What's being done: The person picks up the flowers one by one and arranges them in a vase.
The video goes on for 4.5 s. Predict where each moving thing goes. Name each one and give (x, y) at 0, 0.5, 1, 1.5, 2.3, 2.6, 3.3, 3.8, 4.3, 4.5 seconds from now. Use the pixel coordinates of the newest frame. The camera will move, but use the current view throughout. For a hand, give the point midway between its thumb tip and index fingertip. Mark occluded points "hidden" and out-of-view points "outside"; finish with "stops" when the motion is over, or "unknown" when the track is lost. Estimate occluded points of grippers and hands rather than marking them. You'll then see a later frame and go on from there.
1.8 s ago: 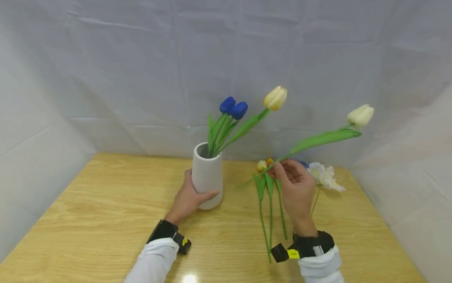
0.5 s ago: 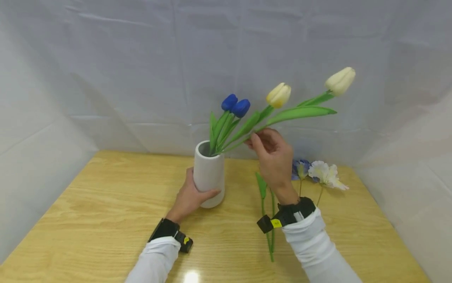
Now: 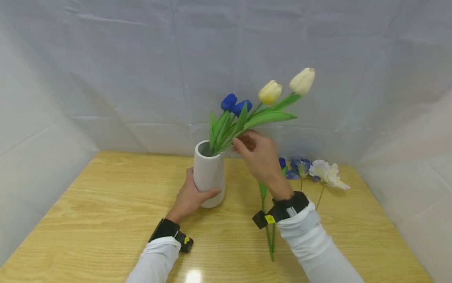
white tulip: (263, 117) (253, 131) stops
cream tulip with yellow base: (263, 197) (263, 197) (263, 197) (263, 197) (265, 199) (262, 198) (274, 178) (295, 159) (315, 149) (326, 144)
right hand: (227, 141) (220, 159) (236, 178) (253, 193) (258, 209) (254, 207) (260, 185) (271, 175) (282, 172) (284, 167)

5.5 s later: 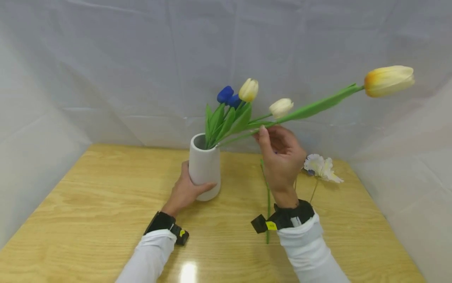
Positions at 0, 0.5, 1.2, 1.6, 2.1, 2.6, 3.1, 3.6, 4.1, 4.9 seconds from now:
cream tulip with yellow base: (304, 112) (282, 107) (251, 122) (243, 125) (238, 125) stops
right hand: (255, 130) (239, 131) (218, 143) (211, 146) (219, 158) (237, 171) (259, 182) (263, 188) (265, 197) (261, 199)

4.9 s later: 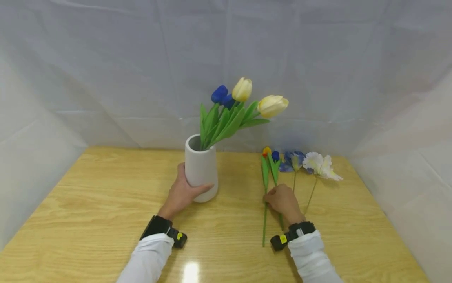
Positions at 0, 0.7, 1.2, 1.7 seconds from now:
orange-yellow tulip: (266, 187) (275, 177) (282, 162) (301, 139)
right hand: (259, 198) (262, 187) (268, 175) (274, 165)

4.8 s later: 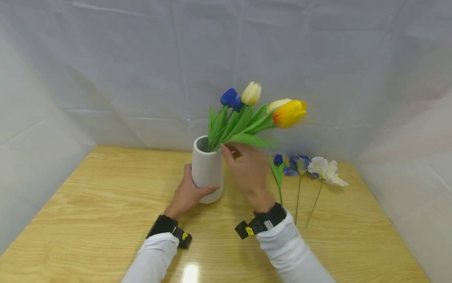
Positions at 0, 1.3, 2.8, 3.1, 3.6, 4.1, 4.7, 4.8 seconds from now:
blue tulip with white stamens: (280, 186) (280, 186) (280, 186) (280, 186) (284, 187) (285, 188) (305, 169) (308, 167)
right hand: (216, 146) (240, 169) (275, 188) (274, 190) (273, 194) (273, 196) (278, 181) (279, 179)

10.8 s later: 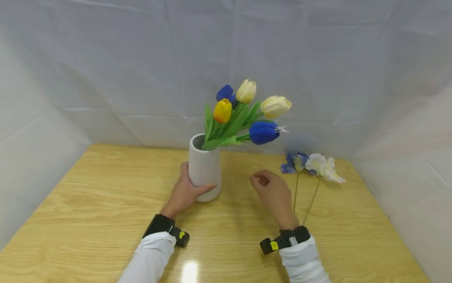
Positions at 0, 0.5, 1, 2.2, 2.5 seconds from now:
right hand: (245, 176) (262, 181) (276, 185) (286, 197) (287, 196)

